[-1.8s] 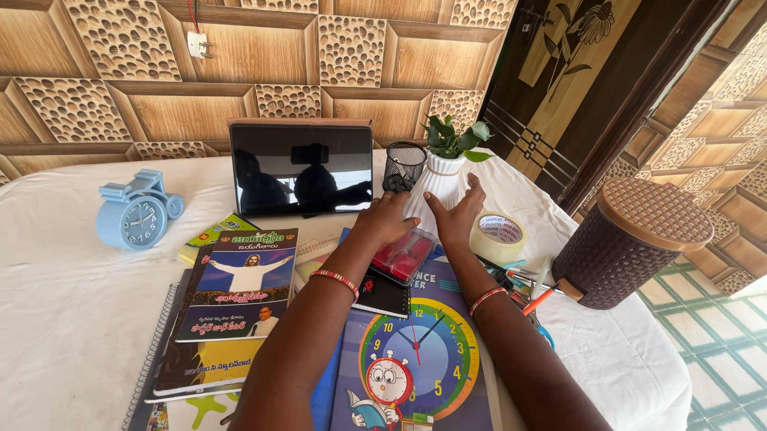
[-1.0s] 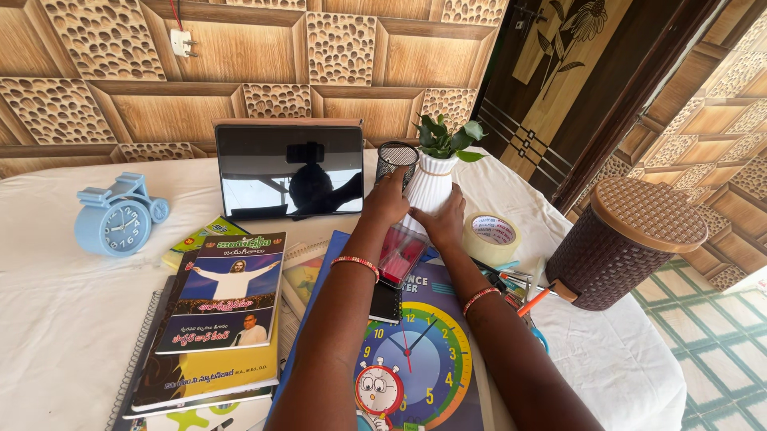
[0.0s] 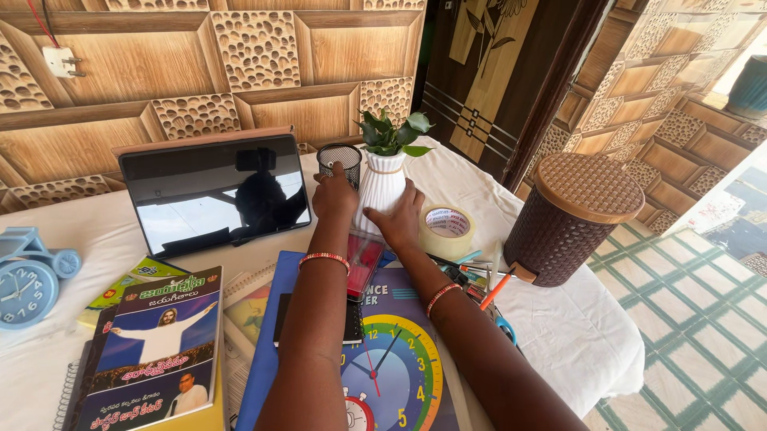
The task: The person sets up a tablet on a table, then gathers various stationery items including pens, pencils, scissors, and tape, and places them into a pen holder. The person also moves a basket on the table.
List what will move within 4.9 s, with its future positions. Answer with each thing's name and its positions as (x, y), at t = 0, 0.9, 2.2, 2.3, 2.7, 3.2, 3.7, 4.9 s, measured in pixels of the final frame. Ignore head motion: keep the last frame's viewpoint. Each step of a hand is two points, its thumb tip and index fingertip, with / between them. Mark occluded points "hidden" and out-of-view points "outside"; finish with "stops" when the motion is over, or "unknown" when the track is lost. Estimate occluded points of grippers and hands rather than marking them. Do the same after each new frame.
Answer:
white ribbed vase with green leaves: (382, 184) (387, 171) (387, 144) (388, 143) (392, 155) stops
black mesh pen holder: (339, 165) (343, 182) (359, 185) (359, 185) (359, 190) (365, 194) stops
left hand: (349, 185)/(334, 165) (365, 187)/(335, 181) (377, 199)/(335, 160) (376, 200)/(335, 160) (374, 204)/(332, 159) (394, 200)/(373, 161) (442, 233)/(441, 212) (409, 263)/(415, 244)
right hand: (366, 212)/(412, 180) (372, 195)/(415, 164) (389, 183)/(411, 160) (390, 182)/(411, 160) (388, 173)/(396, 155) (405, 189)/(403, 183) (449, 222)/(445, 218) (423, 268)/(421, 250)

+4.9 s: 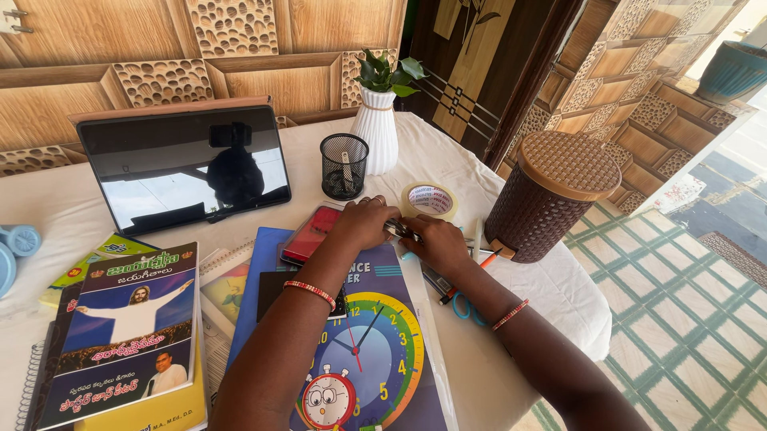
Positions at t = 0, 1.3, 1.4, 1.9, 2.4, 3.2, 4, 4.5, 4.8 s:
black mesh pen holder: (344, 166) (344, 166) (344, 166) (344, 166) (347, 162) (338, 168) (327, 167) (329, 163) (338, 164)
blue and silver stapler: (397, 229) (384, 223) (379, 232) (377, 225) (391, 187) (352, 132) (339, 163) (344, 172) (344, 172)
left hand: (390, 238)/(396, 218) (389, 185)/(390, 174) (386, 188)/(388, 179) (379, 166)/(384, 166) (344, 164)/(340, 143) (330, 169)/(329, 160) (331, 171)/(324, 155) (332, 172)/(325, 154) (338, 171)/(332, 154)
right hand: (404, 242)/(402, 224) (401, 207)/(389, 195) (395, 215)/(386, 199) (387, 228)/(381, 214) (394, 190)/(400, 172) (355, 142)/(365, 111) (343, 150)/(346, 151) (356, 145)/(351, 142) (378, 161)/(373, 155)

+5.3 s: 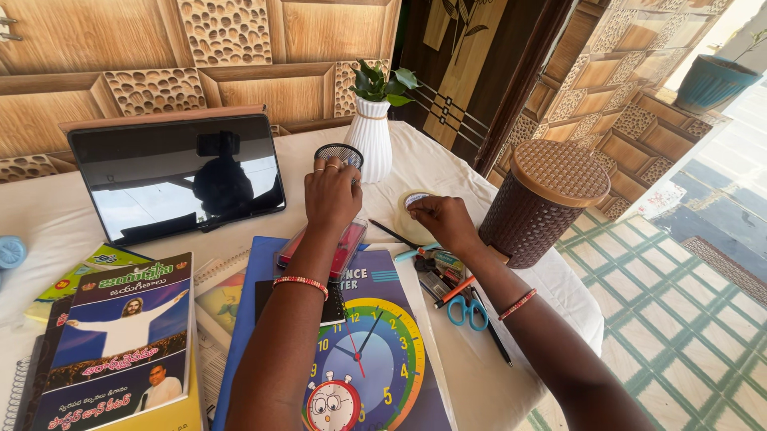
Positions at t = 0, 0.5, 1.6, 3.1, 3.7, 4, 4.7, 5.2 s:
black pencil: (395, 236) (386, 231) (392, 207) (324, 152) (319, 155) (336, 151) stops
left hand: (355, 186)/(354, 180) (345, 184)/(330, 159) (345, 187)/(333, 164) (328, 187)/(317, 158) (329, 189)/(316, 158) (335, 192)/(319, 159) (341, 196)/(334, 162) (370, 181)/(364, 156)
right hand: (413, 214)/(411, 205) (400, 246)/(397, 232) (398, 219)/(394, 212) (328, 156)/(332, 153) (333, 162)/(334, 155) (339, 154)/(342, 149) (400, 235)/(397, 235) (417, 262)/(410, 253)

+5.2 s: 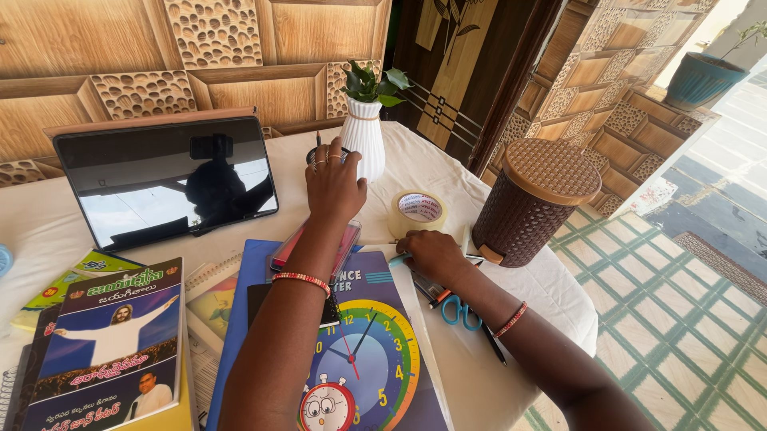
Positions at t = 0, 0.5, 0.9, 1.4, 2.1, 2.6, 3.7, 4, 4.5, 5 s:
black mesh pen holder: (324, 160) (335, 171) (333, 173) (344, 185) (345, 184) (346, 186) (370, 195) stops
light blue pen: (399, 259) (393, 223) (417, 217) (423, 219) (411, 218) (408, 191) (382, 141) (376, 158) (385, 164) (378, 171)
left hand: (361, 183)/(355, 158) (344, 198)/(328, 160) (343, 193)/(334, 171) (345, 190)/(335, 183) (329, 195)/(316, 161) (348, 195)/(313, 166) (370, 215)/(346, 181) (370, 217)/(345, 181) stops
right hand: (410, 263)/(403, 255) (399, 231)/(395, 221) (423, 207)/(419, 197) (432, 211)/(428, 203) (413, 220)/(404, 215) (413, 190)/(403, 190) (395, 162)/(405, 143) (401, 172)/(412, 170) (403, 160)/(404, 155) (383, 144)/(386, 152)

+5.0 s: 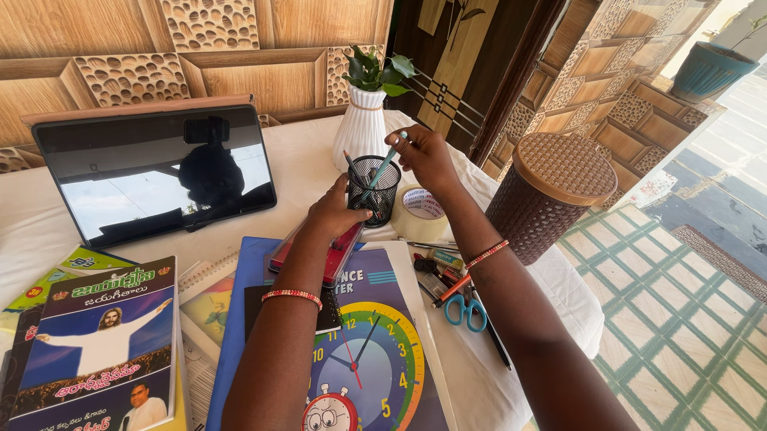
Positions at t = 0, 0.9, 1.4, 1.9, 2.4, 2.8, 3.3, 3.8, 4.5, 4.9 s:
light blue pen: (383, 166) (363, 176) (352, 170) stops
white pen: hidden hidden hidden (421, 242) (421, 242) (418, 240) (416, 243) (422, 210) (416, 145) (394, 138)
right hand: (389, 138)/(392, 146) (369, 162)/(368, 151) (396, 173)/(396, 169) (422, 231)/(417, 229) (427, 234)/(423, 234) (423, 241)/(420, 234) (421, 248)/(422, 244) (419, 204)/(417, 183) (420, 142)/(445, 105) (397, 133)/(418, 95)

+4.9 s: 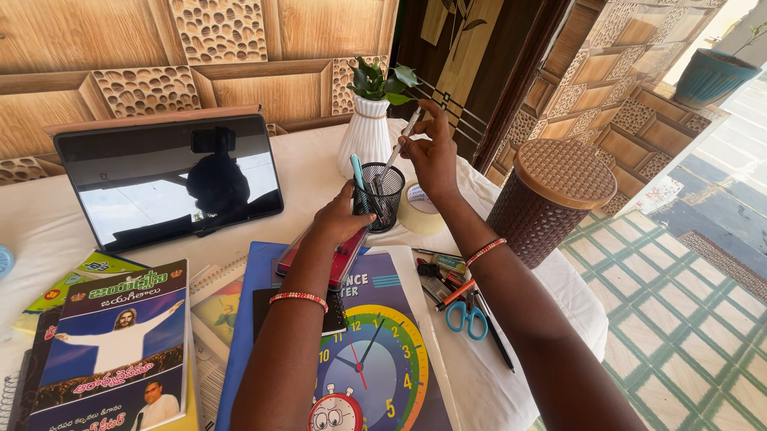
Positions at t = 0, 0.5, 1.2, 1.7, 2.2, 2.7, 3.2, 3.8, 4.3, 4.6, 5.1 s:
white pen: (399, 144) (389, 154) (400, 135) (393, 133) (385, 163) (368, 183) (368, 183) (371, 169) (378, 157) (390, 161) hidden
right hand: (402, 139)/(423, 102) (388, 155)/(397, 118) (409, 132)/(398, 121) (382, 160)/(385, 149) (379, 187)/(387, 183) (382, 189)/(384, 184) (395, 179)/(397, 175) (366, 176)/(369, 166) (379, 170)/(385, 160) (388, 171)/(396, 167) (396, 172)/(403, 171)

